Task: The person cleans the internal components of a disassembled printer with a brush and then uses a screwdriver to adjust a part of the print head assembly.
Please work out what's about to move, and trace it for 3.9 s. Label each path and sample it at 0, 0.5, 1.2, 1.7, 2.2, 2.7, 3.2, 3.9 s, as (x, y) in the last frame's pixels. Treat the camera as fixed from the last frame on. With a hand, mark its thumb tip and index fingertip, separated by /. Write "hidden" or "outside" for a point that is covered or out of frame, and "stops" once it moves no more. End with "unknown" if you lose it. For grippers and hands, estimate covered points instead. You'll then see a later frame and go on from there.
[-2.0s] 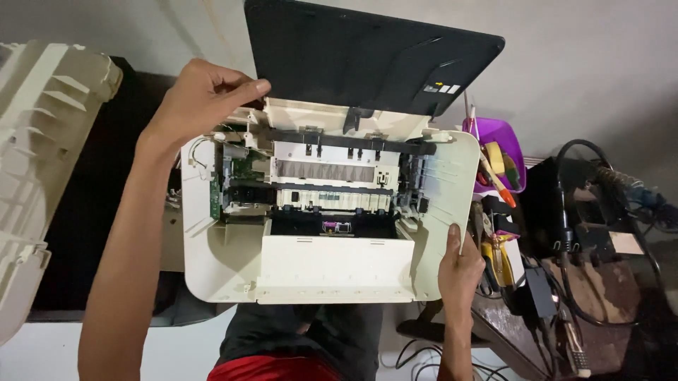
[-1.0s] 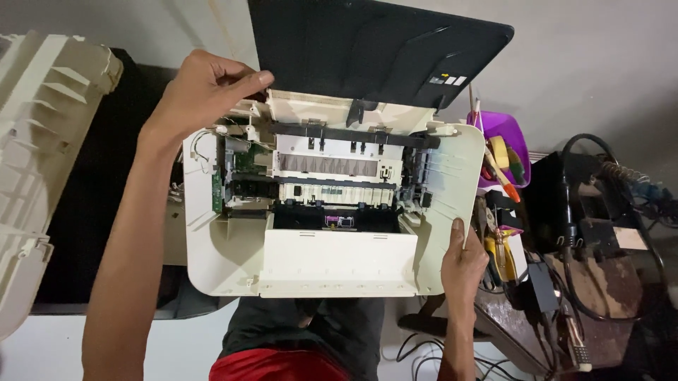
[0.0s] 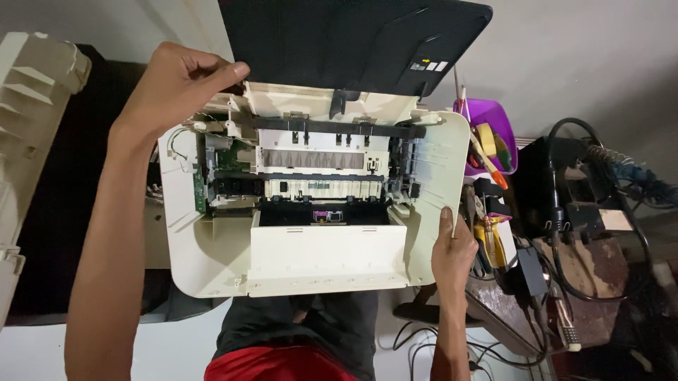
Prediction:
left hand: (244, 69)/(228, 100) (246, 69)/(233, 87) (253, 58)/(232, 88) (254, 57)/(207, 87) (255, 58)/(212, 90) (254, 58)/(221, 86) (249, 54)/(208, 76) (263, 59)/(221, 75)
right hand: (447, 214)/(436, 213) (448, 213)/(440, 206) (447, 202)/(452, 229) (448, 200)/(453, 227) (448, 201)/(455, 228) (450, 198)/(454, 224) (445, 188)/(445, 208) (440, 179)/(441, 193)

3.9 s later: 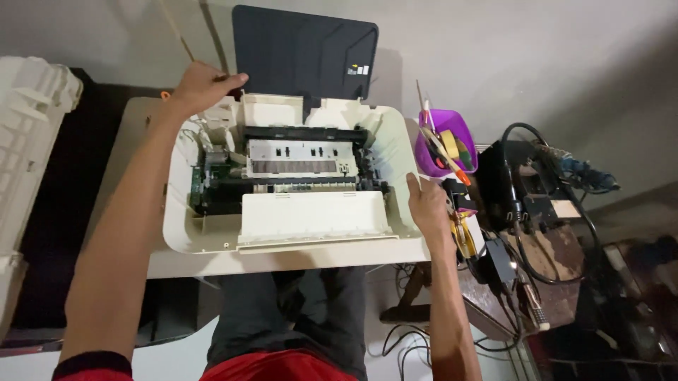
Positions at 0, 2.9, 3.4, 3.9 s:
open cream printer body with black paper tray: (300, 180) (293, 200) stops
left hand: (245, 76)/(207, 91) outside outside outside

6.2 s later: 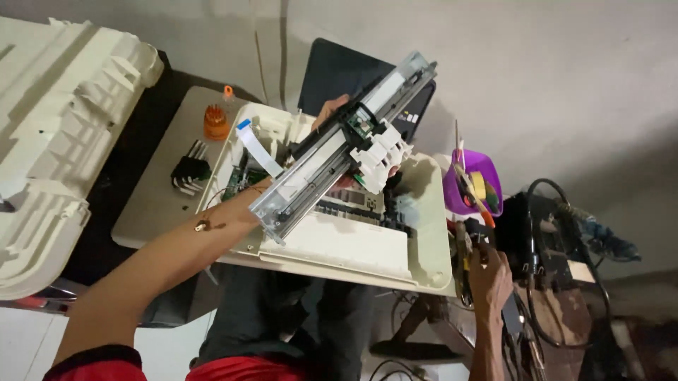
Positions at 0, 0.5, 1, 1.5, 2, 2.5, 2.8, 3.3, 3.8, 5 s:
print head carriage assembly with metal rail: (350, 143) (341, 140) (356, 169) (358, 170) (361, 138) (384, 154) (386, 159) (383, 157) (393, 149) (381, 182)
screwdriver with translucent amber handle: (482, 258) (469, 241) (453, 219) (429, 188) (441, 159) (454, 128) (457, 136) (435, 209) hidden (432, 175)
left hand: (348, 98)/(393, 142) (345, 110)/(381, 130) (348, 138)/(363, 124) (376, 153)/(402, 172) (351, 129)/(365, 146) (335, 112)/(390, 134) (339, 101)/(391, 133) (338, 108)/(379, 134) (367, 176)/(375, 143) (379, 133)/(400, 170)
right hand: (477, 252)/(478, 249) (489, 238)/(485, 235) (406, 193)/(397, 167) (424, 179)/(403, 157) (429, 157)/(413, 143) (434, 146)/(445, 162) (430, 142)/(436, 155) (384, 221)/(421, 192) (397, 201)/(442, 179) (403, 170)/(421, 135)

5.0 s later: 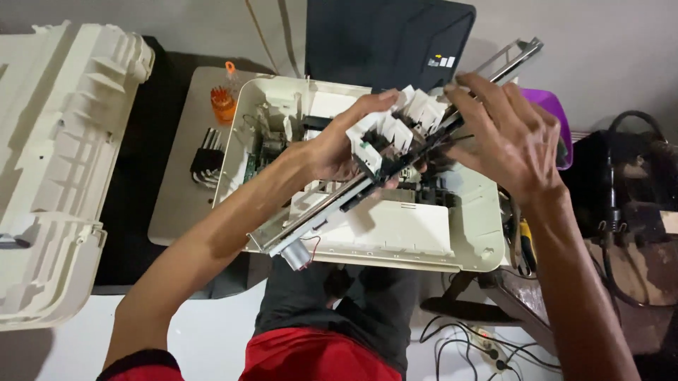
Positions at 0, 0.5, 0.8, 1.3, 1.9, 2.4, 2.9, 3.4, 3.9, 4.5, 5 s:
open cream printer body with black paper tray: (362, 185) (362, 185) (364, 177) (365, 177) (361, 180) (370, 175) (368, 169) (354, 173) (352, 177) (356, 182) (356, 182)
print head carriage assembly with metal rail: (403, 157) (362, 94) (350, 68) (324, 53) (287, 69) (289, 89) (316, 66) (347, 81) (356, 101) (358, 83) (362, 82)
screwdriver with translucent amber handle: (471, 135) (438, 175) (422, 194) (406, 220) (406, 240) (412, 239) (405, 224) (401, 212) (404, 205) (402, 212) (406, 179)
left hand: (392, 97)/(428, 137) (331, 27)/(387, 63) (316, 11)/(369, 44) (266, 15)/(342, 35) (233, 49)/(343, 48) (262, 72)/(337, 70) (269, 54)/(337, 51) (318, 103)/(304, 77) (328, 125)/(312, 98) (305, 76)/(346, 18) (321, 96)/(328, 67)
right hand: (433, 133)/(453, 84) (432, 146)/(437, 143) (400, 187)/(403, 180) (384, 219)/(399, 207) (381, 231)/(395, 217) (383, 230)/(397, 217) (380, 213)/(396, 208) (386, 212)/(391, 199) (379, 210)/(384, 196) (375, 219)/(378, 203) (409, 166)/(396, 162)

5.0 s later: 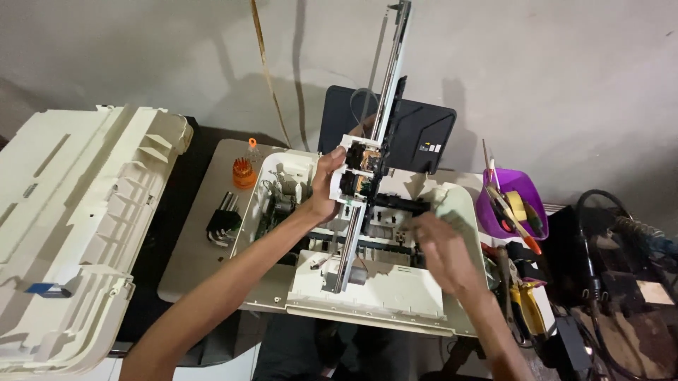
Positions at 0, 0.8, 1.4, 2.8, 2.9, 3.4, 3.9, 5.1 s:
print head carriage assembly with metal rail: (373, 161) (372, 170) (371, 175) (377, 180) stops
screwdriver with translucent amber handle: (413, 244) (421, 189) (432, 227) (426, 240) (426, 240) (424, 237) (420, 237) (424, 242)
left hand: (338, 170)/(345, 149) (336, 181)/(338, 156) (319, 173)/(335, 182) (347, 178)/(363, 143) (347, 179)/(363, 143) (343, 176)/(362, 144) (338, 186)/(361, 144) (346, 178)/(363, 144)
right hand: (415, 233)/(402, 229) (429, 186)/(426, 166) (418, 217)/(419, 204) (400, 230)/(412, 227) (400, 230)/(411, 227) (397, 226)/(407, 224) (395, 226)/(406, 225) (401, 229)/(413, 230)

